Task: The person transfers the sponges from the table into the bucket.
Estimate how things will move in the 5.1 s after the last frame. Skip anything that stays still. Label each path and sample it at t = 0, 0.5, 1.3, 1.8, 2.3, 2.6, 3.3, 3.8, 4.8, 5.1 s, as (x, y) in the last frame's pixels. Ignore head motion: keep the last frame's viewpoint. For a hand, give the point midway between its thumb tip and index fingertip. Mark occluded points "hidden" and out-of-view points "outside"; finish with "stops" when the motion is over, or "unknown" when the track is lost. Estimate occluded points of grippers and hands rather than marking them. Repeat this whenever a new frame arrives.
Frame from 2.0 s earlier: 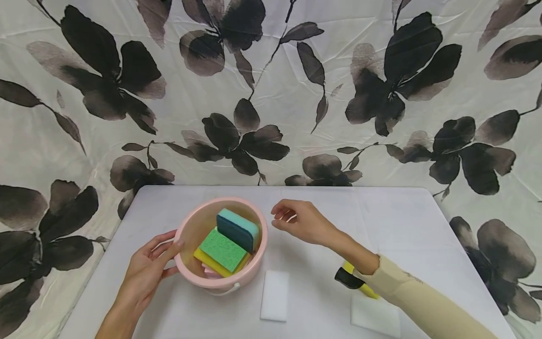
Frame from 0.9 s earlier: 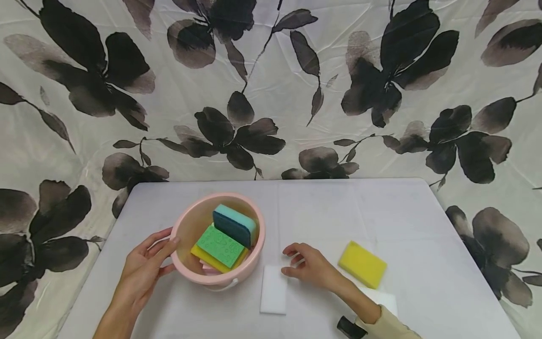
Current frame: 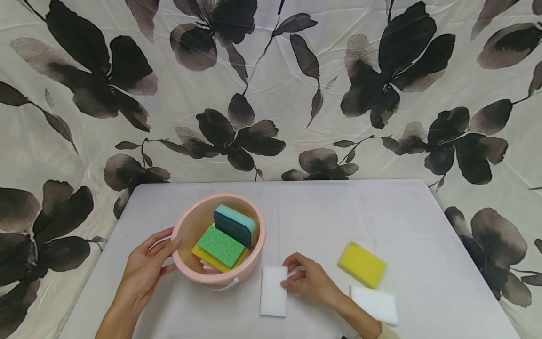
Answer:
white sponge: (274, 291) (278, 280) (284, 262) (266, 244) (238, 237) (224, 236) (209, 248) stops
right hand: (274, 273) (278, 261) (280, 240) (264, 222) (237, 216) (223, 217) (198, 231) (200, 230) (242, 221) (258, 222)

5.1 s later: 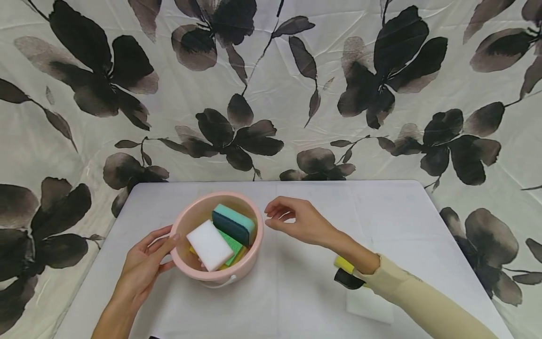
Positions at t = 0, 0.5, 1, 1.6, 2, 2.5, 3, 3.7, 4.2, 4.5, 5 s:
yellow sponge: (347, 265) (347, 265) (347, 265) (347, 265) (347, 265) (355, 255) (359, 251) (347, 242) (331, 228) (321, 218) (299, 206)
right hand: (259, 218) (285, 219) (311, 224) (332, 232) (339, 239) (341, 246) (342, 243) (338, 226) (327, 210) (319, 200) (295, 190)

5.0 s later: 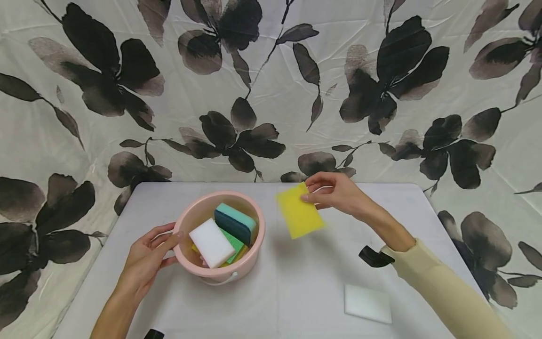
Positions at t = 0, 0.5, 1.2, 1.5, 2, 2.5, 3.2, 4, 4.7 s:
yellow sponge: (301, 211) (272, 206) (230, 213) (216, 219) (206, 227) stops
right hand: (296, 193) (269, 188) (229, 194) (216, 199) (203, 208) (212, 206) (243, 202) (280, 211) (311, 228)

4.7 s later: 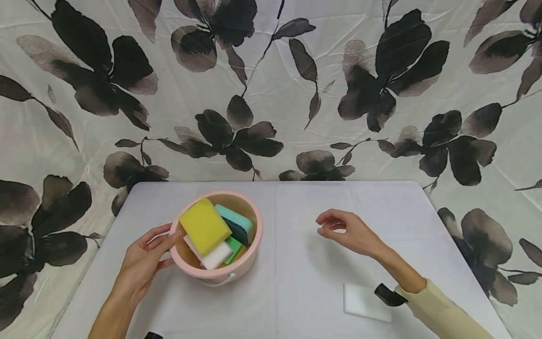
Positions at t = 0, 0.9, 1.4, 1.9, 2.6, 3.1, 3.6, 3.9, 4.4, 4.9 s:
white sponge: (368, 302) (368, 302) (368, 302) (366, 303) (355, 296) (337, 276) (317, 258) (304, 247) (277, 227) (256, 218)
right hand: (309, 227) (333, 263) (339, 284) (342, 289) (337, 280) (325, 258) (310, 238) (299, 229) (278, 212) (256, 204)

